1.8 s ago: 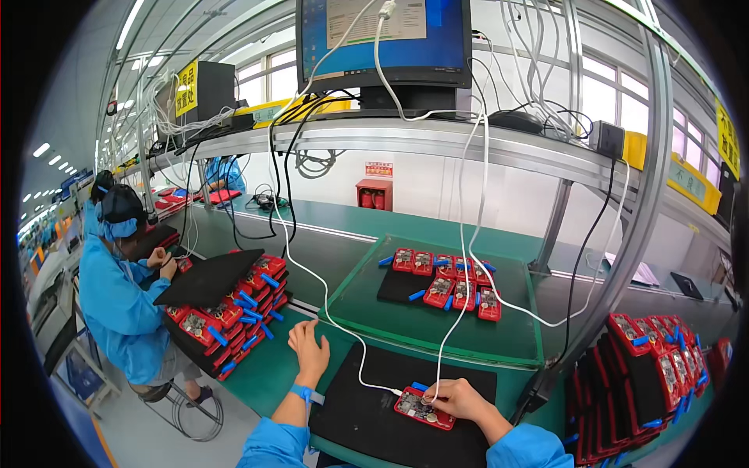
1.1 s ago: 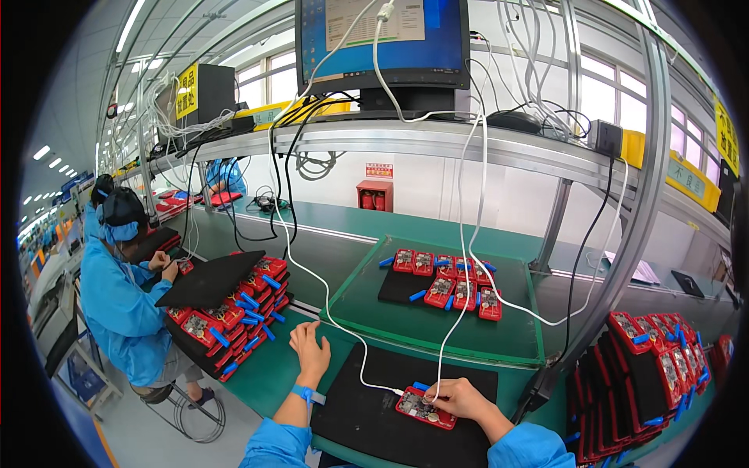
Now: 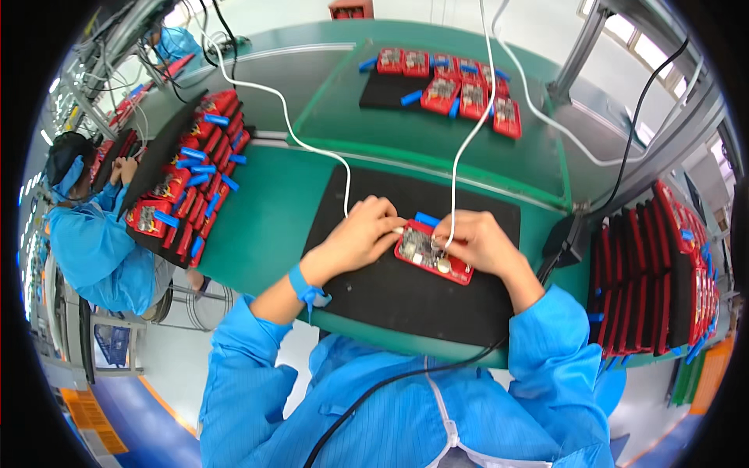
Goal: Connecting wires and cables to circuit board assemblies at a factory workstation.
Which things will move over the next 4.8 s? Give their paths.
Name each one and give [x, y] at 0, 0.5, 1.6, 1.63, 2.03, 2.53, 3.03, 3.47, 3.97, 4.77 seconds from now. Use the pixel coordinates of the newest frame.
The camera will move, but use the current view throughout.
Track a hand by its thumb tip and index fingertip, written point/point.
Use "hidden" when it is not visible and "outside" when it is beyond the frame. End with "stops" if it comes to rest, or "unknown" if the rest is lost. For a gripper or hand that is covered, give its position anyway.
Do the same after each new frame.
red-cased circuit board: [434, 253] [434, 253] [377, 104] [378, 103] [383, 92] [402, 103] [411, 97] stops
white cable with probe wires: [446, 246] [460, 224] [488, 206] [487, 206] [485, 207] [485, 209] [484, 209] [484, 212] [478, 212] [476, 212]
white USB cable: [397, 230] [400, 248] [372, 214] stops
left hand: [394, 236]/[405, 224] [398, 255]/[401, 248] [367, 117]/[389, 109] [371, 114]/[392, 107] [380, 98]/[396, 95] [407, 118]/[392, 94] [413, 121]/[416, 95] [458, 118]/[459, 113] [418, 121]/[417, 107] [421, 102]/[415, 97]
right hand: [440, 245]/[439, 239] [447, 226]/[443, 221] [478, 203]/[476, 198] [478, 204]/[475, 199] [475, 205]/[473, 200] [475, 205]/[473, 202] stops

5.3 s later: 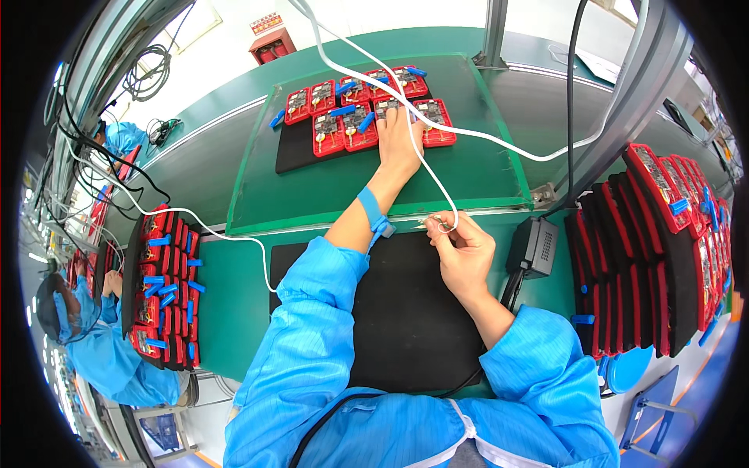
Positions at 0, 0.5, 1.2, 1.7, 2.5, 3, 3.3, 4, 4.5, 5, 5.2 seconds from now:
white cable with probe wires: [444, 225] [451, 225] [447, 230] [439, 236] [430, 236] [440, 229] [453, 223] [449, 234] [451, 238] [433, 239] [436, 239]
black foam sheet: [131, 275] [131, 275] [131, 275] [131, 275] [117, 287] [108, 326] [189, 77] [222, 77] [261, 104] stops
left hand: [416, 135]/[418, 126] [429, 127]/[427, 121] [444, 144]/[438, 120] [247, 201]/[243, 181] [118, 317]/[112, 303] unknown
right hand: [429, 224]/[430, 217] [433, 224]/[435, 218] [432, 227]/[434, 222] [425, 236]/[423, 232] [418, 239]/[416, 236] [426, 230]/[426, 226] [433, 226]/[433, 220] [434, 232]/[435, 234] [435, 238]/[435, 238] [419, 243]/[418, 243] [421, 242]/[419, 238]

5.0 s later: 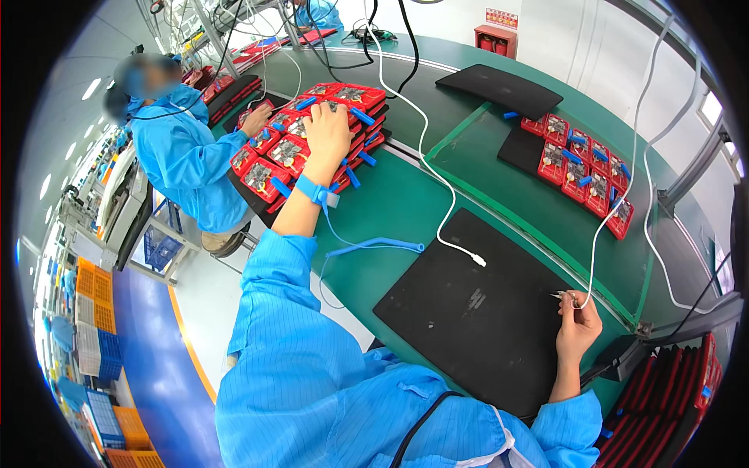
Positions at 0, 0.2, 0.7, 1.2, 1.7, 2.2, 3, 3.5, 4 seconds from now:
red-cased circuit board: [331, 116] [336, 117] [466, 202] [523, 323] stops
white cable with probe wires: [577, 301] [579, 302] [585, 297] [584, 299] [539, 313] [534, 312] [529, 310] stops
left hand: [348, 131]/[342, 111] [347, 125]/[346, 111] [474, 249]/[481, 245] [509, 336]/[539, 309] [512, 307]/[522, 295] [515, 308]/[519, 304] stops
right hand: [566, 296]/[566, 295] [568, 296]/[569, 292] [576, 288]/[578, 283] [577, 294]/[579, 287] [533, 311]/[535, 304] [529, 310]/[532, 302] stops

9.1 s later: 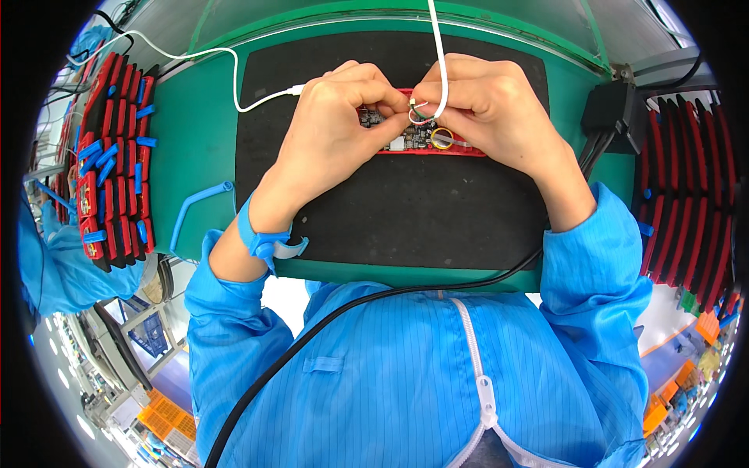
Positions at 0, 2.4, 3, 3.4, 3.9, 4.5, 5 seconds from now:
white cable with probe wires: [423, 115] [427, 125] [433, 114] [436, 114] [436, 116] stops
white USB cable: [296, 90] [296, 90] [296, 90] [325, 92] [353, 116] [355, 115] [359, 116]
right hand: [422, 114]/[413, 99] [423, 129]/[416, 116] [433, 120]/[421, 103] [436, 118]/[427, 105] stops

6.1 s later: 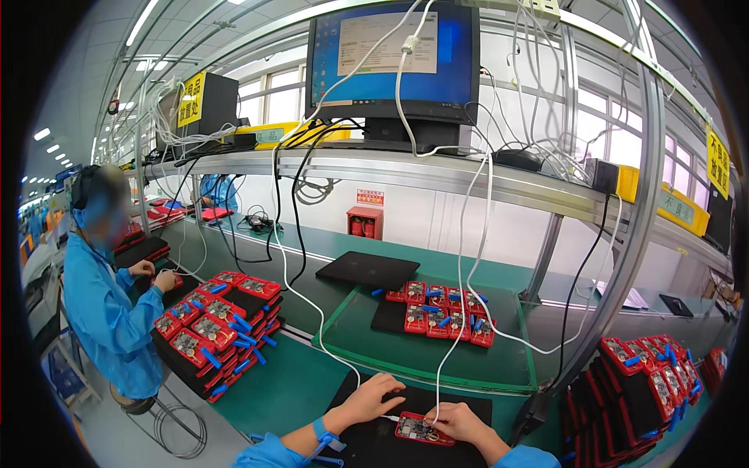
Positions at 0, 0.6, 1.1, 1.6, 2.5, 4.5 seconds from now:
left hand: [404, 403]/[403, 390] [377, 384]/[375, 366] [375, 384]/[375, 367] [375, 385]/[376, 368] [375, 386]/[376, 369] [377, 389]/[381, 373]

